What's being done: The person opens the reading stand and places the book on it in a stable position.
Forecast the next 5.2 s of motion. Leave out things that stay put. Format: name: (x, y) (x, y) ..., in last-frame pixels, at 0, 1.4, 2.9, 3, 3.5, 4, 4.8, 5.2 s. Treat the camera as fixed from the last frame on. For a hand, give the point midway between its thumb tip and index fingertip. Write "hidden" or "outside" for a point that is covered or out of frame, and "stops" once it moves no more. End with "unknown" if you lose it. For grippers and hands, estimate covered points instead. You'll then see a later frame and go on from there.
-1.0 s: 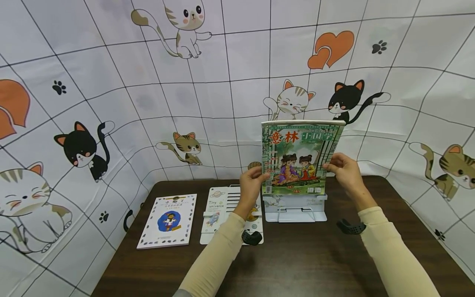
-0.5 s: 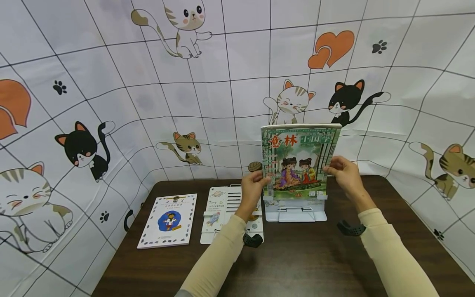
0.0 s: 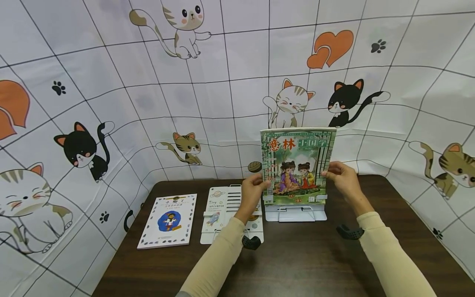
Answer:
left hand: (266, 178) (264, 183) (223, 205) (219, 210) (214, 227) (212, 234) (212, 237) (212, 238)
right hand: (320, 168) (321, 176) (282, 197) (274, 203) (249, 229) (245, 236) stops

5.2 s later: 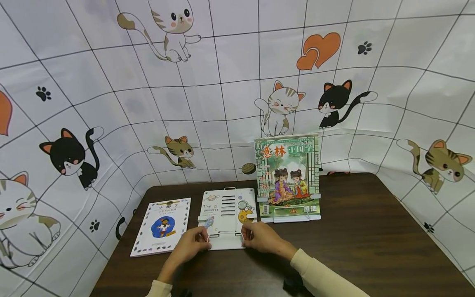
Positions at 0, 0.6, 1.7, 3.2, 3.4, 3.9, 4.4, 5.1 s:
white space-themed reading stand: (227, 215) (227, 215) (227, 216) (225, 212) (224, 212) (223, 209) (221, 211) (214, 214)
left hand: (207, 242) (207, 242) (194, 216) (195, 212) (196, 210) (194, 205) (192, 204) (188, 196)
right hand: (241, 240) (243, 238) (254, 222) (254, 221) (254, 221) (251, 216) (246, 204) (234, 215)

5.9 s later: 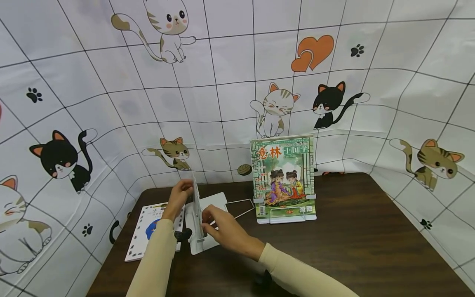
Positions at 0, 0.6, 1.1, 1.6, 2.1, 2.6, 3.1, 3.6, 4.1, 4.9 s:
white space-themed reading stand: (198, 215) (198, 215) (199, 214) (199, 214) (200, 213) (199, 212) (201, 208) (208, 204) (217, 201) (221, 204)
left hand: (192, 185) (195, 182) (189, 194) (198, 222) (195, 222) (191, 220) (186, 216) (184, 206) (190, 198) (194, 194)
right hand: (200, 222) (195, 220) (196, 220) (196, 220) (220, 216) (242, 217) (242, 223) (237, 234) (225, 247) (210, 240)

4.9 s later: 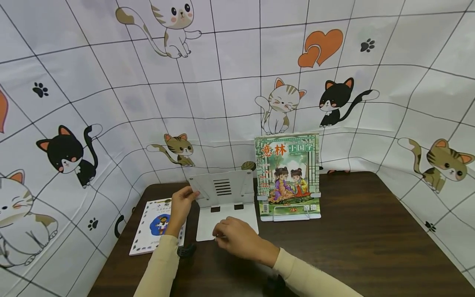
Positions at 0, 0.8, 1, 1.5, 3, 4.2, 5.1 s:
white space-themed reading stand: (224, 201) (224, 202) (224, 203) (224, 206) (225, 207) (221, 207) (220, 213)
left hand: (198, 191) (198, 192) (197, 194) (196, 198) (190, 199) (199, 218) (203, 198)
right hand: (213, 237) (229, 222) (229, 221) (230, 220) (251, 189) (238, 169) (235, 179)

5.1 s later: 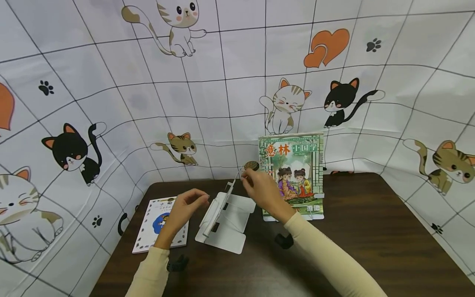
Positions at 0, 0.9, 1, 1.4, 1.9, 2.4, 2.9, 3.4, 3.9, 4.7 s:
white space-themed reading stand: (223, 213) (224, 210) (224, 211) (224, 210) (221, 209) (222, 208) (224, 199) (224, 195) stops
left hand: (206, 197) (233, 171) (234, 171) (234, 172) (220, 170) (203, 172) (196, 178) stops
right hand: (239, 178) (215, 222) (215, 221) (217, 221) (226, 217) (240, 201) (250, 179) (249, 172) stops

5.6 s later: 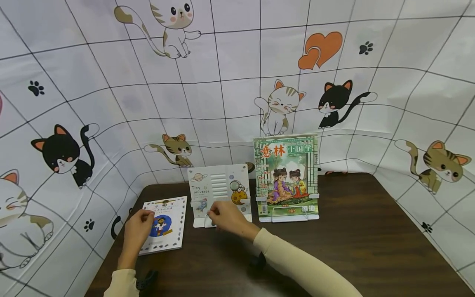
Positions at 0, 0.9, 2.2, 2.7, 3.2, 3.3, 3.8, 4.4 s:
white book with blue circle: (160, 224) (164, 227) (164, 225) (173, 215) (192, 197) (197, 194) (214, 182) (218, 179)
left hand: (152, 213) (143, 229) (142, 222) (151, 212) (170, 196) (175, 193) (192, 181) (197, 178)
right hand: (206, 215) (186, 233) (188, 222) (197, 212) (216, 196) (221, 193) (236, 179) (240, 170)

